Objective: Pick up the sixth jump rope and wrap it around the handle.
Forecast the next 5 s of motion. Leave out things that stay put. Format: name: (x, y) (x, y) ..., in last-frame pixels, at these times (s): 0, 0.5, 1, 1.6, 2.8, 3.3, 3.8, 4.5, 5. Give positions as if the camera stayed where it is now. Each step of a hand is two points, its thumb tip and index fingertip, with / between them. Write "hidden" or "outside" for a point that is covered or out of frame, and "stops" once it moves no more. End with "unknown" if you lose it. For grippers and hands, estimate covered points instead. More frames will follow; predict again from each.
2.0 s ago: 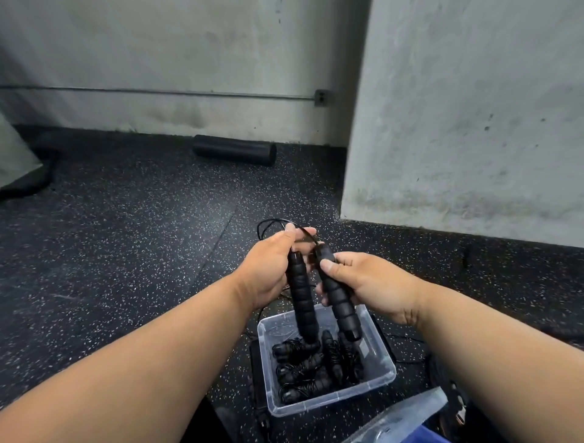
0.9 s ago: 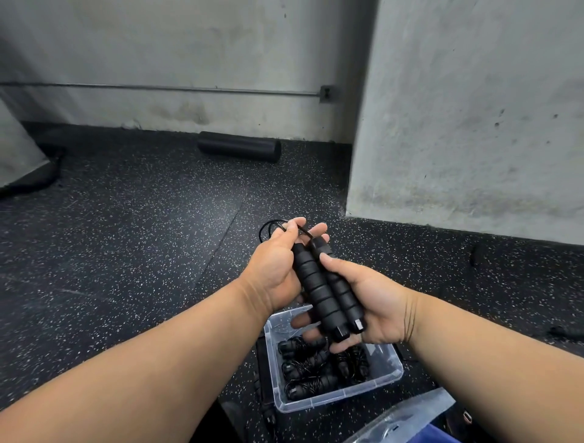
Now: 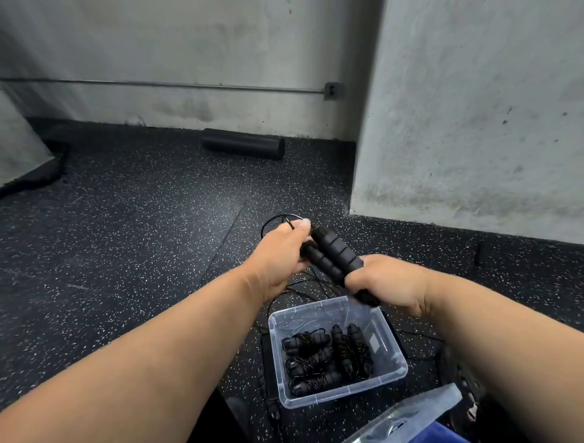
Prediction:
black jump rope with foam handles: (339, 265) (350, 260) (327, 215) (314, 233) (376, 300) (315, 250) (361, 299) (361, 312) (325, 251)
left hand: (304, 221)/(314, 227) (333, 245)/(292, 197) (345, 246)/(332, 235) (332, 257)/(308, 242) (368, 342)/(356, 280) (325, 284)/(312, 235) (347, 318)/(344, 287) (342, 317)/(343, 290) (325, 278)/(327, 234)
right hand: (349, 291)/(341, 287) (373, 262)/(367, 251) (350, 254)/(368, 194) (336, 263)/(364, 268) (352, 262)/(371, 261) (327, 279)/(327, 286) (345, 271)/(374, 264) (366, 262)/(409, 242) (338, 269)/(356, 294)

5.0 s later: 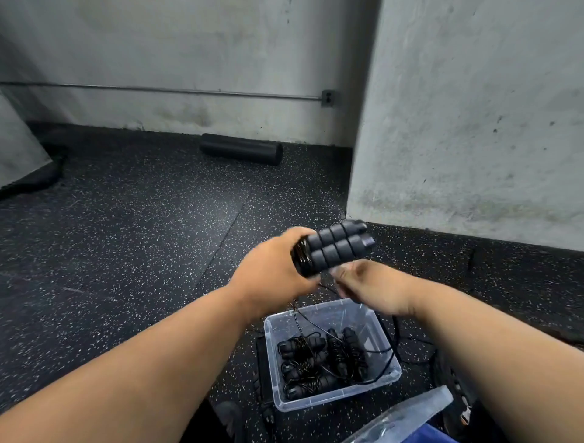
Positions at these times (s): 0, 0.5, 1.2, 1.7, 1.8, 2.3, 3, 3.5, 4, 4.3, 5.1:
black jump rope with foam handles: (317, 253) (337, 311) (343, 282) (307, 301) (309, 302) (335, 309) (312, 260) (333, 309) (329, 280) (316, 272) (336, 289)
left hand: (317, 279)/(319, 237) (323, 327)/(329, 296) (356, 317)/(349, 281) (321, 326)/(294, 309) (324, 329)/(298, 312) (331, 339)/(327, 303) (329, 283)/(316, 244) (321, 325)/(329, 293) (344, 310)/(341, 256) (330, 297)/(329, 252) (345, 325)/(350, 268)
right hand: (330, 271)/(347, 296) (331, 290)/(352, 278) (345, 233)/(355, 252) (310, 307)/(322, 296) (312, 314)/(327, 302) (332, 263)/(349, 267) (322, 281)/(327, 286) (335, 290)/(353, 278) (342, 268)/(340, 281) (329, 286)/(332, 301) (345, 261)/(361, 273)

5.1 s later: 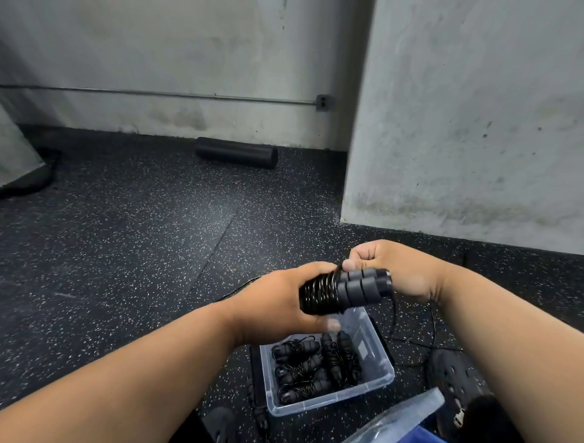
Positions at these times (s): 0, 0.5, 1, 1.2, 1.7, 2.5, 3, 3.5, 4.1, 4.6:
black jump rope with foam handles: (328, 292) (284, 260) (329, 318) (332, 305) (300, 269) (322, 323) (330, 285) (333, 285) (327, 315) (346, 323)
left hand: (337, 328)/(342, 271) (296, 278)/(283, 230) (330, 349)/(338, 303) (338, 335)/(344, 279) (316, 286)/(306, 244) (324, 352)/(332, 301) (341, 308)/(338, 270) (345, 303)/(339, 263) (337, 337)/(340, 294) (351, 354)/(345, 303)
right hand: (337, 264)/(354, 276) (313, 274)/(334, 288) (328, 282)/(342, 291) (339, 263)/(351, 281) (321, 288)/(327, 305) (334, 321)/(351, 309) (340, 265)/(339, 286) (338, 254)/(339, 279) (348, 277)/(380, 276) (331, 278)/(362, 279)

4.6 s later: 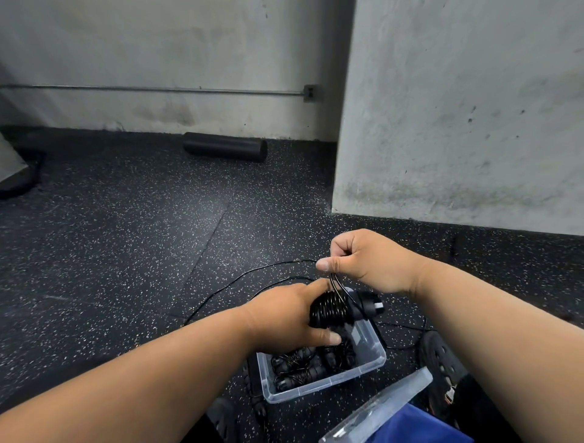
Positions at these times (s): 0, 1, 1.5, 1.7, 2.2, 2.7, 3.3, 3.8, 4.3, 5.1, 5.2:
black jump rope with foam handles: (332, 309) (291, 244) (304, 244) (300, 238) (293, 237) (293, 236) (307, 241) (286, 228) (279, 222) (291, 224) (287, 223)
left hand: (338, 339)/(332, 290) (303, 240)/(299, 237) (305, 231)/(315, 247) (297, 225)/(313, 243) (292, 224)/(306, 236) (289, 219)/(311, 243) (302, 223)/(320, 246) (284, 215)/(296, 231) (281, 213)/(285, 219) (303, 221)/(299, 218) (302, 218)/(293, 214)
right hand: (315, 266)/(346, 265) (322, 260)/(320, 284) (335, 221)/(333, 236) (327, 220)/(321, 237) (316, 230)/(311, 239) (332, 216)/(326, 247) (335, 220)/(328, 255) (328, 216)/(339, 250) (289, 267)/(315, 252) (308, 256)/(320, 243) (305, 259)/(317, 241)

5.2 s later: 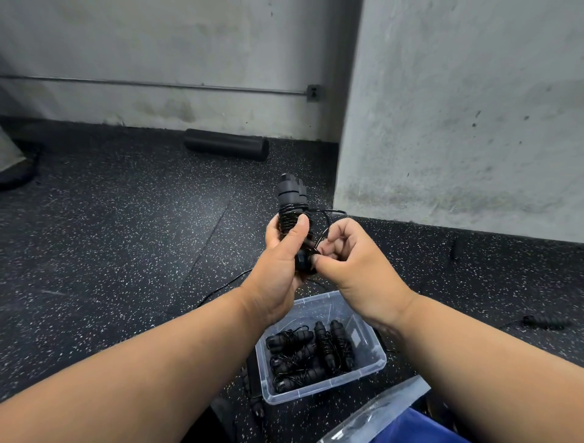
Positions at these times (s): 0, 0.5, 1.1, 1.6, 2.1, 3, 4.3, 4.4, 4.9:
black jump rope with foam handles: (296, 224) (290, 226) (293, 227) (275, 224) (259, 232) (329, 260) (334, 278) (330, 273) (313, 272)
left hand: (310, 219)/(300, 214) (306, 215)/(291, 211) (306, 220)/(293, 213) (284, 214)/(272, 212) (272, 222)/(250, 219) (321, 243)/(351, 280) (326, 257)/(336, 250) (317, 248)/(327, 243) (297, 243)/(308, 241)
right hand: (313, 260)/(326, 243) (308, 260)/(325, 254) (306, 264)/(311, 269) (313, 264)/(320, 275) (340, 259)/(349, 257) (386, 189)/(381, 195) (368, 211)/(344, 232) (356, 207)/(336, 227) (323, 259)/(319, 256)

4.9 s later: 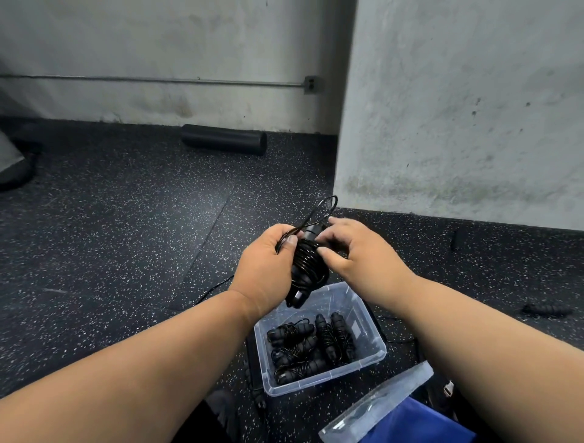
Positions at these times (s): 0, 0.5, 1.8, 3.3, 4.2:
black jump rope with foam handles: (309, 264) (312, 275) (306, 286) (313, 293) (305, 289)
left hand: (293, 235)/(304, 233) (297, 237)/(309, 231) (291, 246)/(281, 269) (313, 265)/(305, 275) (305, 254)/(298, 270)
right hand: (319, 251)/(315, 248) (327, 261)/(334, 270) (322, 277)/(321, 275) (334, 268)/(332, 274) (322, 277)/(322, 275)

